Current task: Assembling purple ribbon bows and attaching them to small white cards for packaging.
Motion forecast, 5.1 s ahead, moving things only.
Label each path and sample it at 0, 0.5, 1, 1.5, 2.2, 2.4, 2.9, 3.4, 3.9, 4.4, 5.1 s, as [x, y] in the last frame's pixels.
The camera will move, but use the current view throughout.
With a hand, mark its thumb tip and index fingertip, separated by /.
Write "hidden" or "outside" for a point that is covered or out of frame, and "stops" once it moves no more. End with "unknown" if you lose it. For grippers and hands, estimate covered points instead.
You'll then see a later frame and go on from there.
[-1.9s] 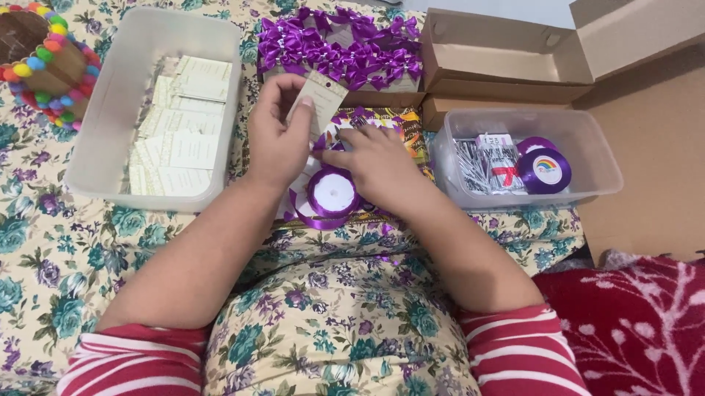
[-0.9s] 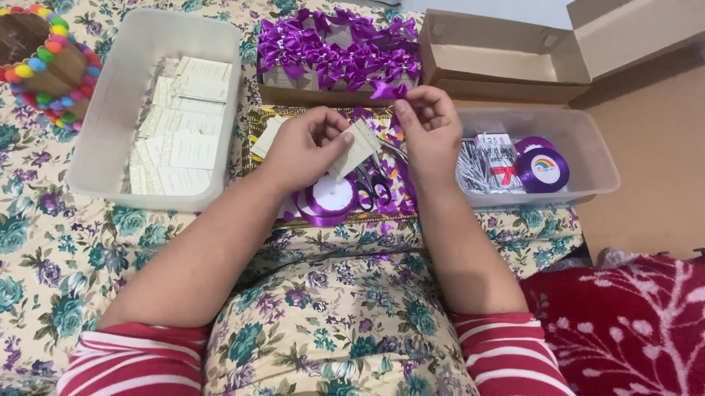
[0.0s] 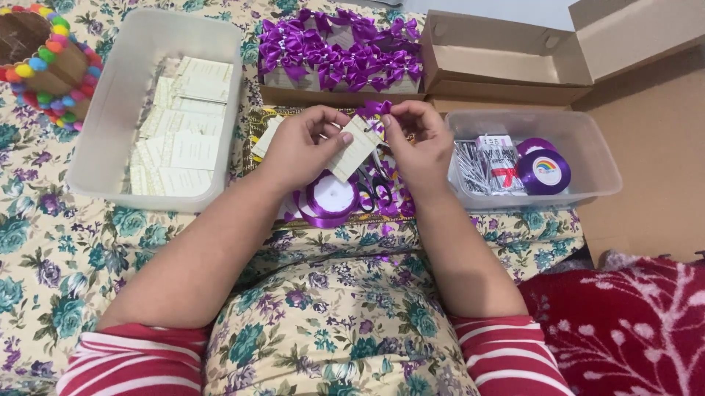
small white card with punched hole: [356, 151] [354, 153] [352, 157] [347, 164] [352, 157] [355, 155] [348, 164] [345, 175] [347, 171] [359, 173] [360, 168]
small purple ribbon bow: [374, 109] [367, 114] [358, 126] [356, 132] [365, 136] [365, 138] [358, 141] [346, 141] [349, 133] [360, 137] [363, 134]
right hand: [381, 119]/[392, 111] [380, 122]/[383, 116] [375, 129]/[369, 123] [363, 139]/[369, 130] [390, 127]/[376, 119] [394, 123]/[372, 116] [366, 139]/[378, 108] [359, 143]/[359, 140] [361, 146]/[355, 141] [357, 143]/[360, 131] [381, 131]/[378, 130]

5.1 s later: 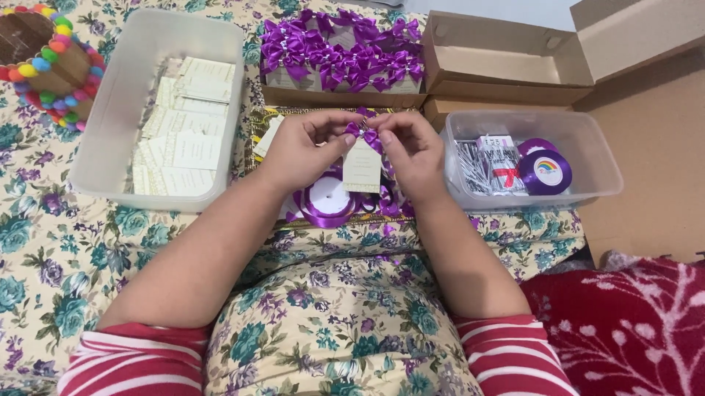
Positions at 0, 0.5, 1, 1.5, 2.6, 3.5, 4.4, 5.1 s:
small white card with punched hole: [361, 168] [360, 169] [355, 179] [358, 183] [355, 176] [357, 178] [352, 178] [346, 177]
small purple ribbon bow: [365, 134] [370, 141] [367, 155] [361, 152] [355, 139] [359, 142] [356, 141] [361, 149]
left hand: [350, 142]/[356, 119] [356, 145]/[362, 121] [355, 157]/[366, 128] [353, 158]/[364, 128] [351, 148]/[355, 147] [350, 149]/[357, 150] [348, 147]/[351, 137] [358, 149]/[358, 107]
right hand: [383, 131]/[380, 130] [390, 124]/[375, 136] [370, 145]/[367, 145] [368, 138]/[366, 140] [366, 145]/[363, 135] [366, 149]/[367, 142] [368, 150]/[364, 146] [374, 140]/[382, 114]

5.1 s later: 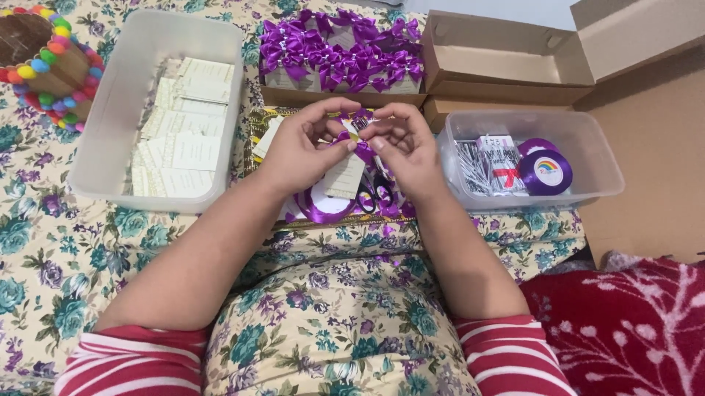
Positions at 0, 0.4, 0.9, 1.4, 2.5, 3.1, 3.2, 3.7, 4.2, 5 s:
small white card with punched hole: [345, 177] [342, 177] [344, 174] [345, 172] [419, 82] hidden hidden hidden hidden hidden
small purple ribbon bow: [359, 148] [356, 145] [358, 147] [361, 141] [441, 66] hidden hidden hidden hidden hidden
left hand: [356, 149]/[356, 107] [352, 148]/[353, 104] [355, 153]/[356, 106] [348, 138]/[345, 95] [335, 117]/[338, 101] [338, 121]/[340, 109] [339, 122]/[341, 111] [340, 125]/[345, 115] stops
right hand: [373, 140]/[381, 114] [372, 142]/[379, 126] [375, 137]/[379, 123] [369, 143]/[382, 116] [458, 66]/[446, 55] [412, 78]/[407, 74] [415, 73]/[411, 68] [390, 89]/[371, 55] [393, 90]/[374, 72] [358, 22]/[354, 19]

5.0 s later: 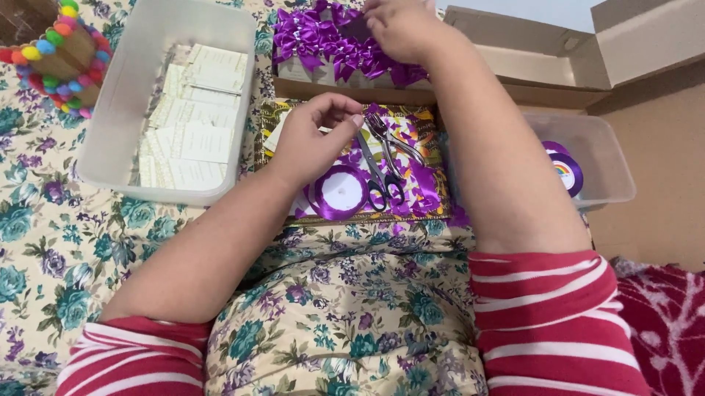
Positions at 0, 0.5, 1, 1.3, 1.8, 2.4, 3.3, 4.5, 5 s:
left hand: [356, 123]/[360, 116] [355, 122]/[359, 115] [323, 90]/[342, 92] [309, 87]/[333, 86] [305, 84]/[330, 90] [341, 112]/[343, 93] [360, 141]/[363, 133] [364, 140]/[366, 148] [355, 156]/[363, 142]

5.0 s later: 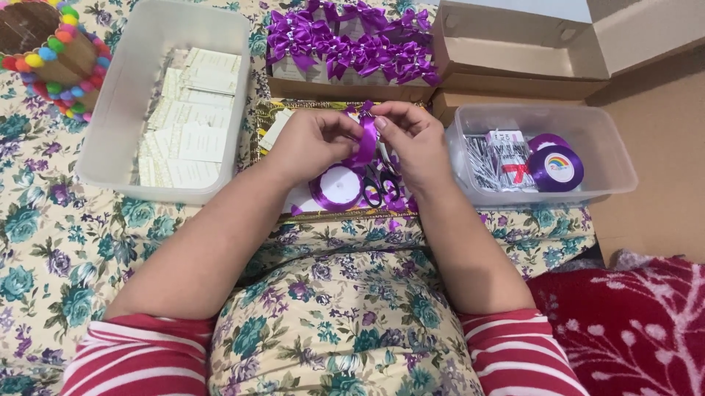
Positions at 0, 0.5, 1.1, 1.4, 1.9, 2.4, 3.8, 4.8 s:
left hand: [354, 152]/[362, 138] [357, 155]/[357, 144] [357, 154]/[359, 120] [357, 154]/[361, 116] [363, 157]/[366, 113] [362, 148]/[366, 115] [361, 153]/[368, 115] [359, 161]/[372, 125]
right hand: [375, 120]/[376, 108] [379, 119]/[377, 108] [378, 121]/[382, 108] [379, 118]/[380, 108] [386, 113]/[386, 106] [384, 116]/[389, 103] [396, 111]/[397, 99] [392, 114]/[403, 98]

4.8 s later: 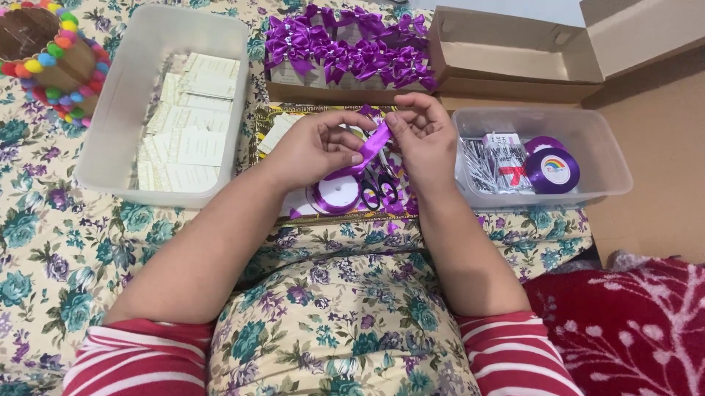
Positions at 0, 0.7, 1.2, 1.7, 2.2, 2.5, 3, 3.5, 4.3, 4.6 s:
black-handled scissors: [373, 181] [373, 181] [373, 181] [373, 181] [367, 176] [379, 170] [393, 173] [401, 157] [395, 198] [396, 198]
left hand: [357, 161]/[370, 126] [358, 163]/[369, 145] [358, 171]/[370, 163] [356, 166]/[368, 157] [344, 138]/[352, 119] [349, 141]/[356, 120] [350, 137]/[353, 113] [351, 135]/[354, 109] [354, 179]/[370, 153] [353, 184]/[372, 159]
right hand: [389, 114]/[400, 98] [420, 101]/[400, 97] [397, 111]/[406, 99] [398, 110]/[404, 98] [374, 194]/[364, 158] [391, 188]/[386, 159] [401, 188]/[396, 166] [399, 175]/[403, 134] [400, 224]/[386, 201] [403, 223]/[387, 199]

